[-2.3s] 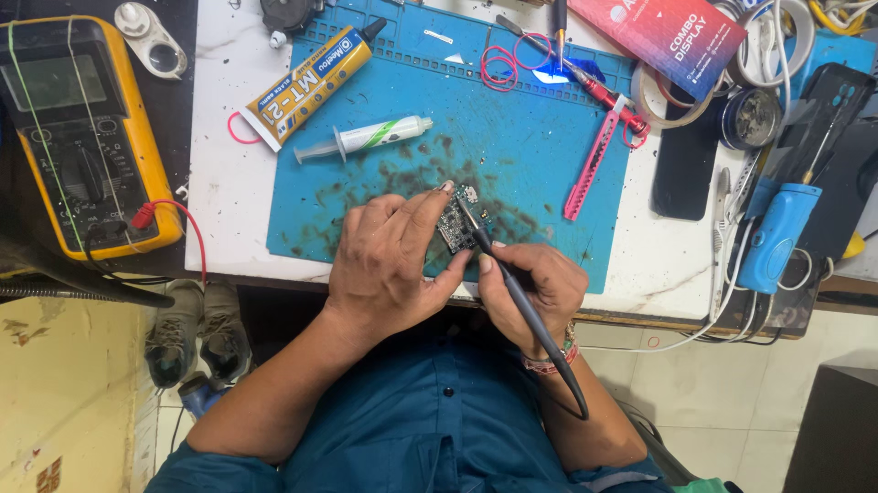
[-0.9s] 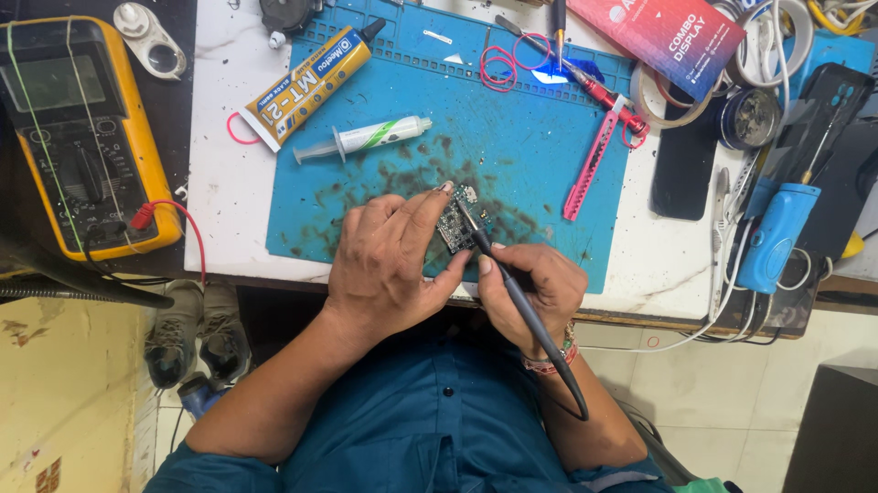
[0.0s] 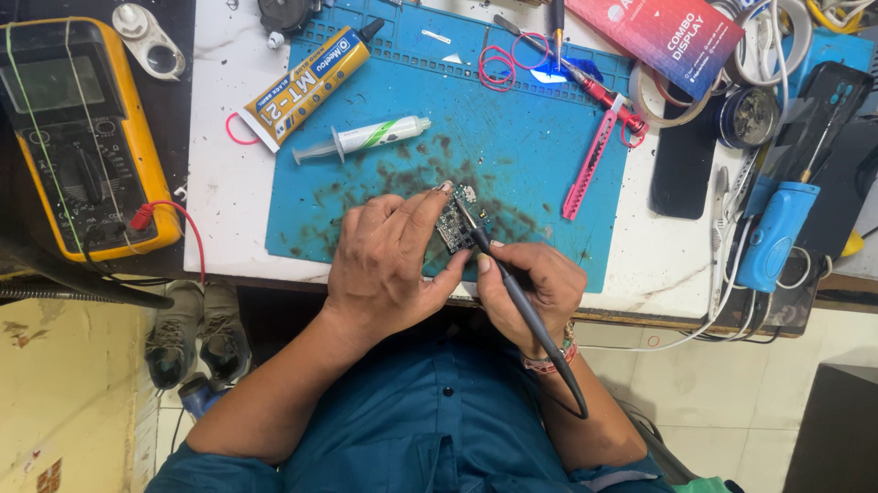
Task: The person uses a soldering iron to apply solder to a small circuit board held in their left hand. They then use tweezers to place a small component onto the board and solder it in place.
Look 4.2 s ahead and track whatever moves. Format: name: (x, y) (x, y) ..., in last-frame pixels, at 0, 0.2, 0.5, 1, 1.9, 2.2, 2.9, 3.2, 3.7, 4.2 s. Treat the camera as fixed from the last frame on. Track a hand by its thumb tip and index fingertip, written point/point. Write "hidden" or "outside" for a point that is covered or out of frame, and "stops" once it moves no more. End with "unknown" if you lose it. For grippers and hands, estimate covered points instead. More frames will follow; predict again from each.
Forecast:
small green circuit board: (457, 220) (457, 220) (456, 220) (460, 220) (421, 293) (427, 290) (419, 247) (407, 239) stops
black-handled soldering iron: (519, 294) (519, 294) (518, 293) (522, 295) (503, 348) (509, 349) (506, 331) (495, 330) stops
left hand: (459, 258)/(443, 184) (460, 257)/(442, 183) (460, 256)/(444, 183) (463, 256)/(446, 183) (412, 328)/(420, 268) (433, 317)/(415, 263) (418, 281)/(408, 213) (404, 274)/(394, 207) (402, 268)/(391, 203) (405, 266)/(392, 200)
right hand: (484, 256)/(498, 249) (487, 254)/(500, 247) (486, 253)/(500, 246) (490, 255)/(503, 248) (479, 318)/(486, 307) (477, 315)/(484, 299) (481, 291)/(495, 289) (469, 286)/(482, 283) stops

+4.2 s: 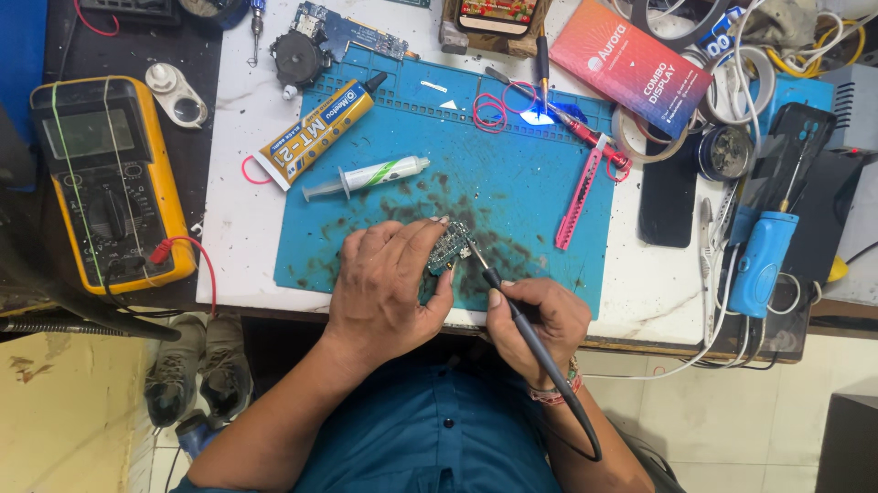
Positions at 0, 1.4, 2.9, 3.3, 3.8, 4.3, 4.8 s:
small green circuit board: (449, 246) (450, 247) (453, 248) (452, 246) (441, 233) (448, 226) (445, 226)
left hand: (448, 274)/(441, 217) (446, 274)/(442, 219) (448, 276)/(444, 220) (444, 276)/(446, 219) (437, 277)/(425, 219) (443, 277)/(443, 237) (447, 270)/(443, 249)
right hand: (496, 291)/(509, 289) (496, 289)/(509, 287) (499, 287)/(512, 284) (508, 280)/(521, 275) (497, 305)/(508, 299) stops

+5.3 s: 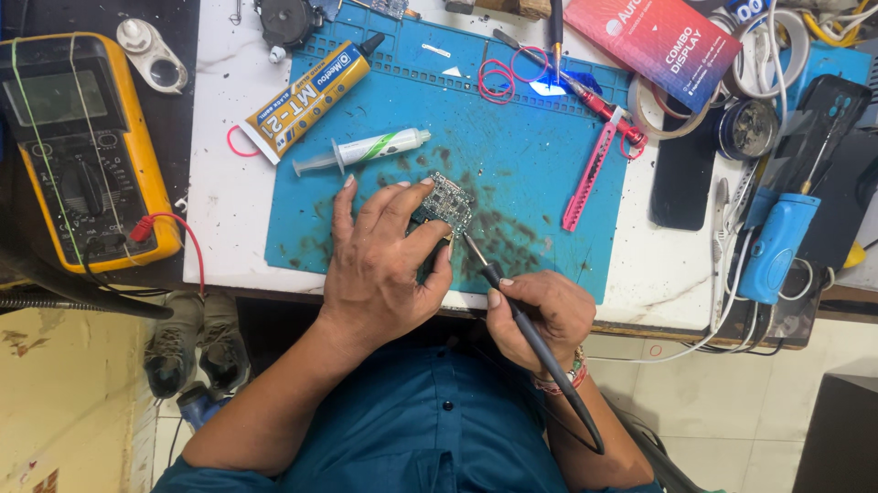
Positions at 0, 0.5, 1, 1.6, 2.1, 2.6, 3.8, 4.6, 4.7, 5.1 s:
left hand: (447, 253)/(444, 228) (447, 252)/(444, 227) (446, 256)/(440, 223) (447, 256)/(443, 229) (447, 257)/(443, 231) (447, 255)/(443, 228) (447, 256)/(445, 230) (449, 260)/(450, 206) (448, 259)/(448, 224) (449, 257)/(447, 235)

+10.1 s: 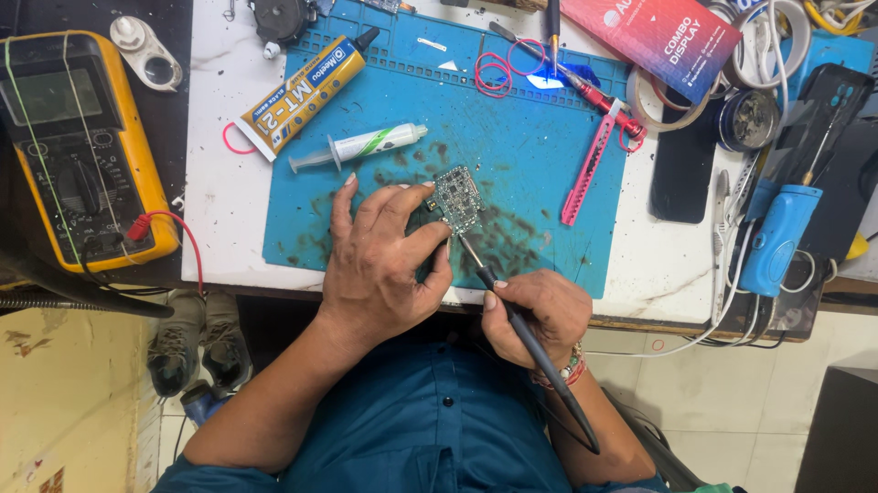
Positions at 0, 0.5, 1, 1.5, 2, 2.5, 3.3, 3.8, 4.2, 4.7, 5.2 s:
black-handled soldering iron: (519, 325) (519, 323) (520, 325) (522, 323) (521, 324) (522, 324) (521, 322) (520, 322) (519, 322) (546, 299) (523, 327)
right hand: (493, 289)/(504, 286) (494, 287)/(504, 285) (495, 289)/(506, 287) (498, 288)/(506, 286) (497, 287)/(505, 285) (499, 287)/(508, 286) (496, 285)/(504, 282) (495, 287)/(505, 285) (496, 285)/(506, 282) (524, 271)/(536, 262) (493, 286)/(508, 284)

